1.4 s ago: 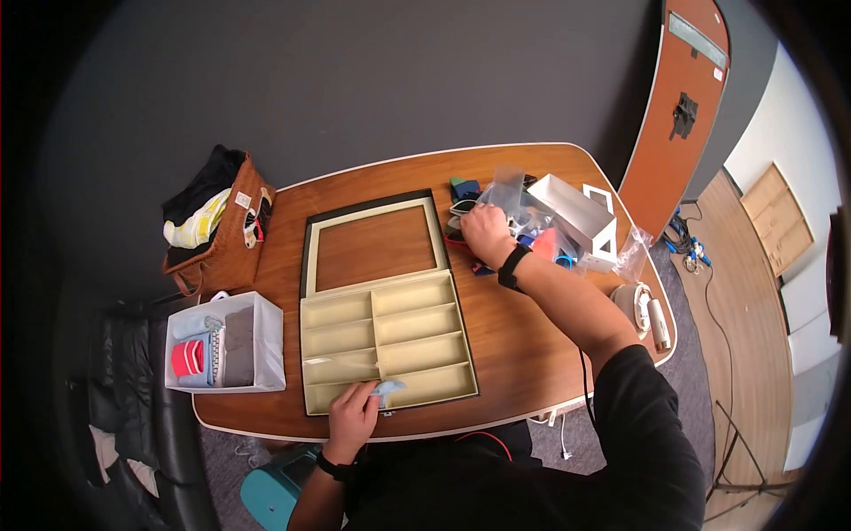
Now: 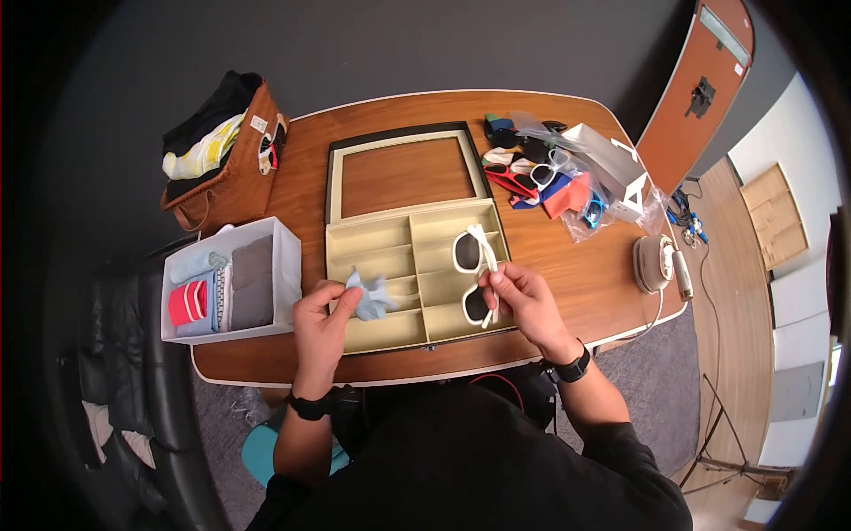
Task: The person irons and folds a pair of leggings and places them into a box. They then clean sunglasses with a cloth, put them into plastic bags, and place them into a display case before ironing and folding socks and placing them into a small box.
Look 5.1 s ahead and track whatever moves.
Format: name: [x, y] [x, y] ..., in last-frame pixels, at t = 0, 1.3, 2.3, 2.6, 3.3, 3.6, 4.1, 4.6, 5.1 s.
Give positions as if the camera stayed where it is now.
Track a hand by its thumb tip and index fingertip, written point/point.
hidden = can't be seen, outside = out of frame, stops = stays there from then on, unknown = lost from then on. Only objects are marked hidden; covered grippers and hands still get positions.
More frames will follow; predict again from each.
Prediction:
white-framed sunglasses: [475, 276] [418, 314] [414, 309] [419, 301] [425, 288] [439, 283] [443, 271] [451, 266] [422, 275]
light blue cleaning cloth: [371, 296] [408, 294] [408, 288] [414, 285] [410, 273] [395, 269] [398, 278] [430, 294] [410, 301]
left hand: [358, 290]/[356, 295] [408, 294]/[396, 271] [409, 283]/[393, 257] [411, 281]/[396, 252] [414, 277]/[399, 250] [389, 275]/[370, 245] [399, 288]/[385, 251] [412, 302]/[406, 268] [414, 298]/[413, 285]
right hand: [494, 270]/[480, 283] [431, 326]/[429, 331] [427, 324]/[425, 331] [431, 315]/[435, 324] [439, 300]/[435, 307] [449, 296]/[439, 301] [456, 277]/[441, 288] [454, 279]/[442, 291] [432, 305]/[437, 304]

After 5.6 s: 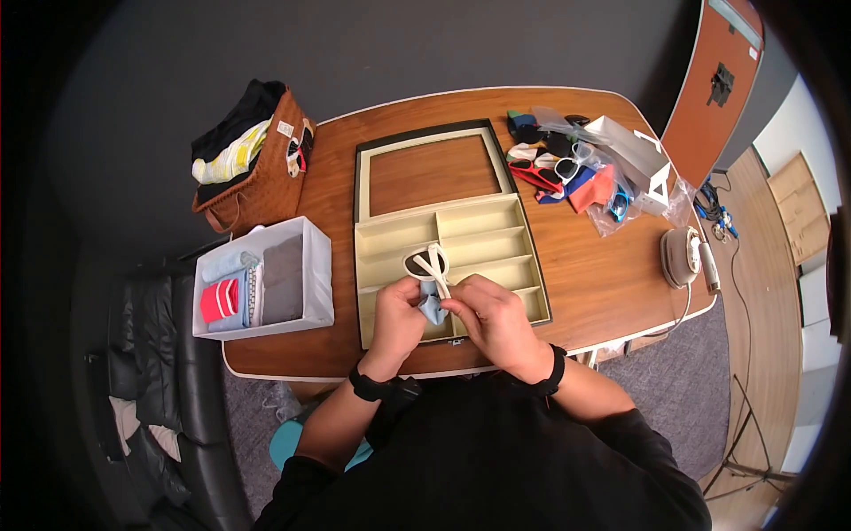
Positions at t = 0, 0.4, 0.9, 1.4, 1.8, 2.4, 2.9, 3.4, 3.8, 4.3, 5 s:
white-framed sunglasses: [431, 276] [455, 268] [462, 270] [442, 283] [439, 279] [434, 285] [398, 267] [446, 295] [470, 304] [458, 354] [442, 353]
light blue cleaning cloth: [432, 304] [436, 294] [446, 299] [432, 299] [431, 298] [429, 301] [415, 268] [444, 313] [408, 294] [439, 279] [379, 254]
left hand: [442, 298]/[443, 286] [438, 292]/[420, 279] [423, 273]/[414, 261] [444, 301]/[445, 290] [446, 305]/[445, 291] [439, 307]/[436, 295] [412, 269]/[416, 263] [449, 318]/[447, 305] [406, 290]/[409, 293] [452, 287]/[450, 280] [402, 256]/[401, 248]
right hand: [444, 306]/[450, 299] [462, 290]/[464, 295] [466, 292]/[464, 298] [454, 305]/[458, 302] [454, 304]/[460, 301] [450, 308]/[456, 305] [462, 332]/[449, 316] [482, 297]/[453, 278] [485, 268]/[477, 259] [458, 295]/[461, 287] [459, 299]/[467, 295]

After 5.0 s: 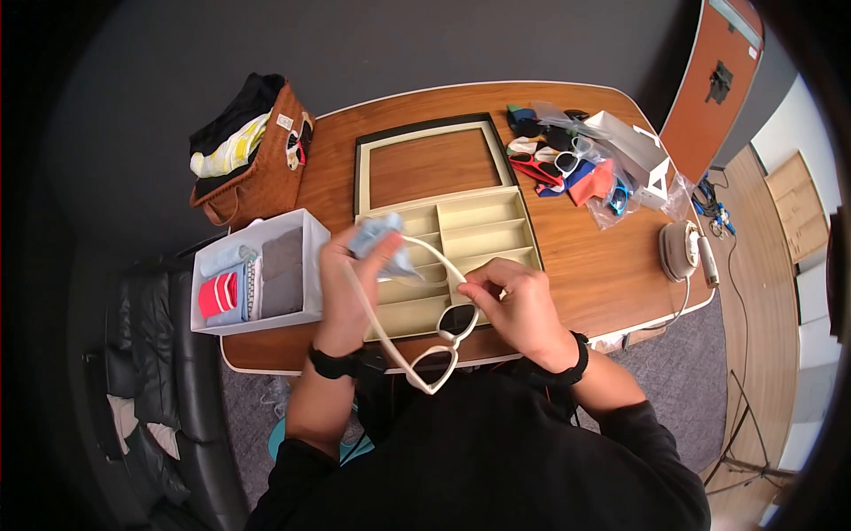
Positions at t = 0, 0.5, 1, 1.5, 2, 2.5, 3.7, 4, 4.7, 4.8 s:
white-framed sunglasses: [445, 344] [469, 309] [458, 308] [450, 319] [465, 290] [482, 314] [475, 282] [458, 284] [447, 269] [457, 273]
light blue cleaning cloth: [382, 244] [413, 326] [374, 280] [441, 306] [457, 298] [461, 294] [499, 244] [491, 260] [549, 240] [567, 226]
left hand: [405, 246]/[404, 238] [414, 326]/[424, 309] [382, 262]/[392, 269] [449, 321]/[452, 295] [458, 312]/[452, 286] [473, 306]/[468, 303] [471, 295]/[467, 267] [454, 298]/[460, 271] [448, 277]/[450, 259] [450, 281]/[454, 262]
right hand: [462, 289]/[470, 285] [493, 257]/[499, 254] [494, 280]/[499, 276] [490, 308]/[476, 294] [493, 284]/[491, 257] [508, 279]/[499, 266] [520, 254]/[508, 247] [495, 260]/[486, 240] [589, 231]/[581, 227] [568, 243]/[565, 236]

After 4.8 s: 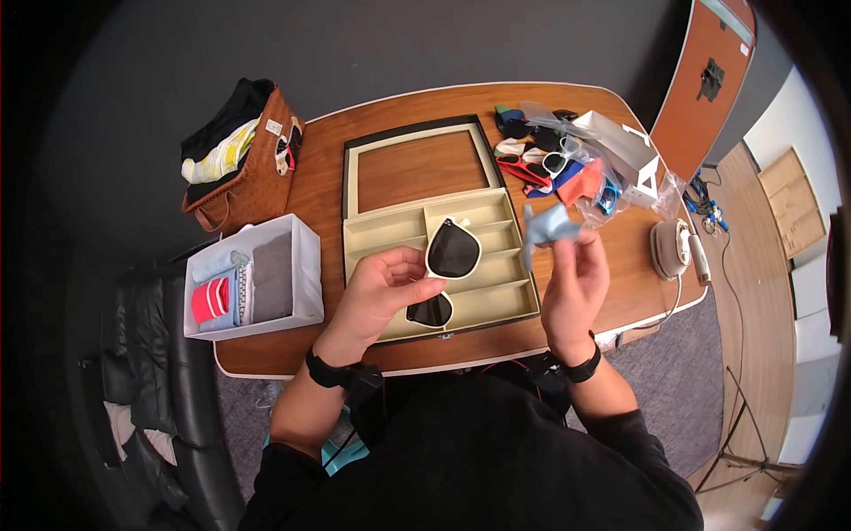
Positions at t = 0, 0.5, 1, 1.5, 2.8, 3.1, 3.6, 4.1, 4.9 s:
white-framed sunglasses: [443, 276] [438, 312] [426, 307] [426, 324] [454, 306] [455, 308] [460, 305] [459, 317] [460, 317]
light blue cleaning cloth: [547, 228] [475, 270] [573, 240] stops
clear plastic bag: [592, 170] [592, 170] [592, 170] [590, 168] [527, 242] [527, 248] [518, 246] [506, 240] [486, 241]
left hand: [436, 284]/[440, 266] [443, 299]/[444, 288] [423, 310]/[424, 293] [421, 328]/[423, 310] [448, 308]/[454, 295] [452, 309]/[455, 297] [457, 309]/[461, 291] [454, 322]/[454, 300] [456, 321]/[454, 298]
right hand: [553, 245]/[550, 238] [481, 313]/[477, 304] [578, 220]/[582, 216] [590, 168]/[590, 165] [560, 264]/[553, 254] [557, 266]/[553, 259] [539, 278]/[541, 264] [517, 262]/[546, 232] [514, 263]/[496, 238]

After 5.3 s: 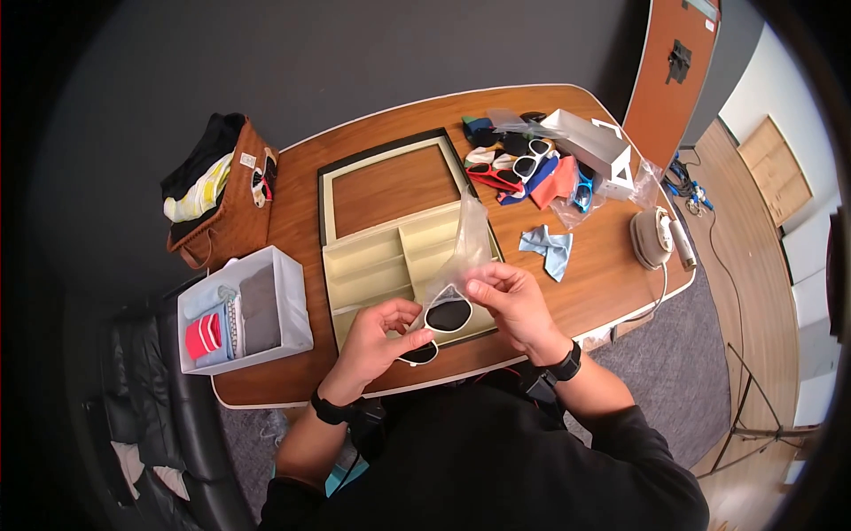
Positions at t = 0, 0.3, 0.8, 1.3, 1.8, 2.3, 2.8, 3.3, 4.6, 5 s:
white-framed sunglasses: [435, 329] [428, 323] [434, 321] [439, 309] [439, 305] [454, 303] [464, 294] [470, 285] [449, 280] [425, 293]
clear plastic bag: [464, 252] [463, 249] [454, 255] [460, 252] [459, 257] [476, 268] [473, 276] [479, 263] [445, 277] [424, 287]
left hand: [431, 335]/[427, 315] [425, 329]/[421, 311] [433, 327]/[425, 309] [431, 322]/[427, 300] [430, 318]/[422, 290] [443, 324]/[433, 297] [432, 339]/[431, 321] [433, 331]/[435, 318] [400, 304]/[395, 287] [385, 289]/[379, 267]
right hand: [471, 285]/[463, 276] [466, 282]/[460, 271] [457, 291]/[452, 278] [452, 298]/[443, 292] [452, 308]/[443, 285] [461, 298]/[452, 277] [484, 274]/[467, 257] [459, 299]/[444, 274] [443, 301]/[438, 281] [460, 291]/[453, 269]

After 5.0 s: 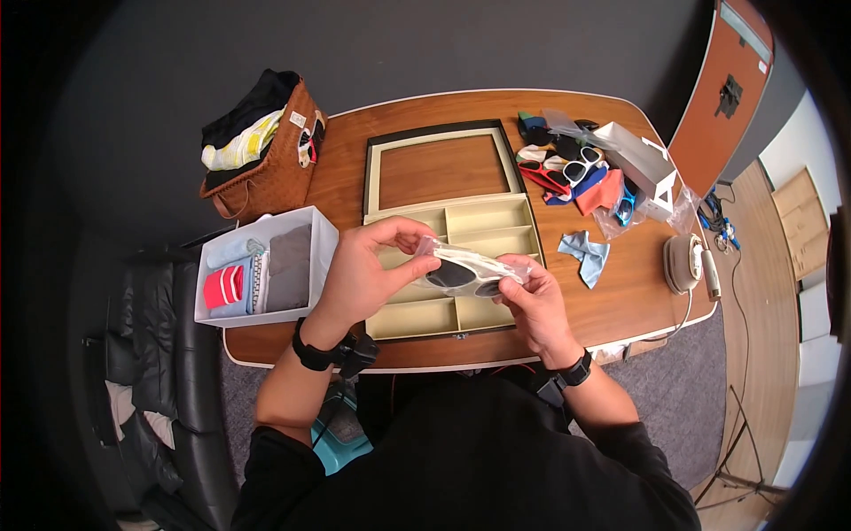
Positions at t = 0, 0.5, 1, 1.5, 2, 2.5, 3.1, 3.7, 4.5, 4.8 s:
white-framed sunglasses: [471, 275] [462, 274] [439, 307] [446, 305] [448, 300] [452, 299] [469, 306] [438, 227] [408, 227] [408, 230]
clear plastic bag: [471, 269] [461, 266] [440, 303] [446, 301] [448, 296] [452, 296] [469, 305] [434, 225] [406, 225] [406, 227]
left hand: [434, 264]/[431, 241] [425, 260]/[424, 252] [435, 294]/[434, 277] [434, 286]/[430, 279] [439, 288]/[435, 280] [444, 283]/[443, 276] [443, 295]/[441, 289] [393, 230]/[391, 221] [365, 232]/[364, 217] [367, 234]/[365, 219]
right hand: [504, 279]/[498, 257] [495, 283]/[490, 259] [468, 292]/[468, 281] [472, 282]/[473, 279] [464, 286]/[465, 277] [469, 279]/[469, 276] [473, 314]/[477, 273] [456, 231]/[457, 206] [426, 214]/[420, 207] [428, 217]/[423, 216]

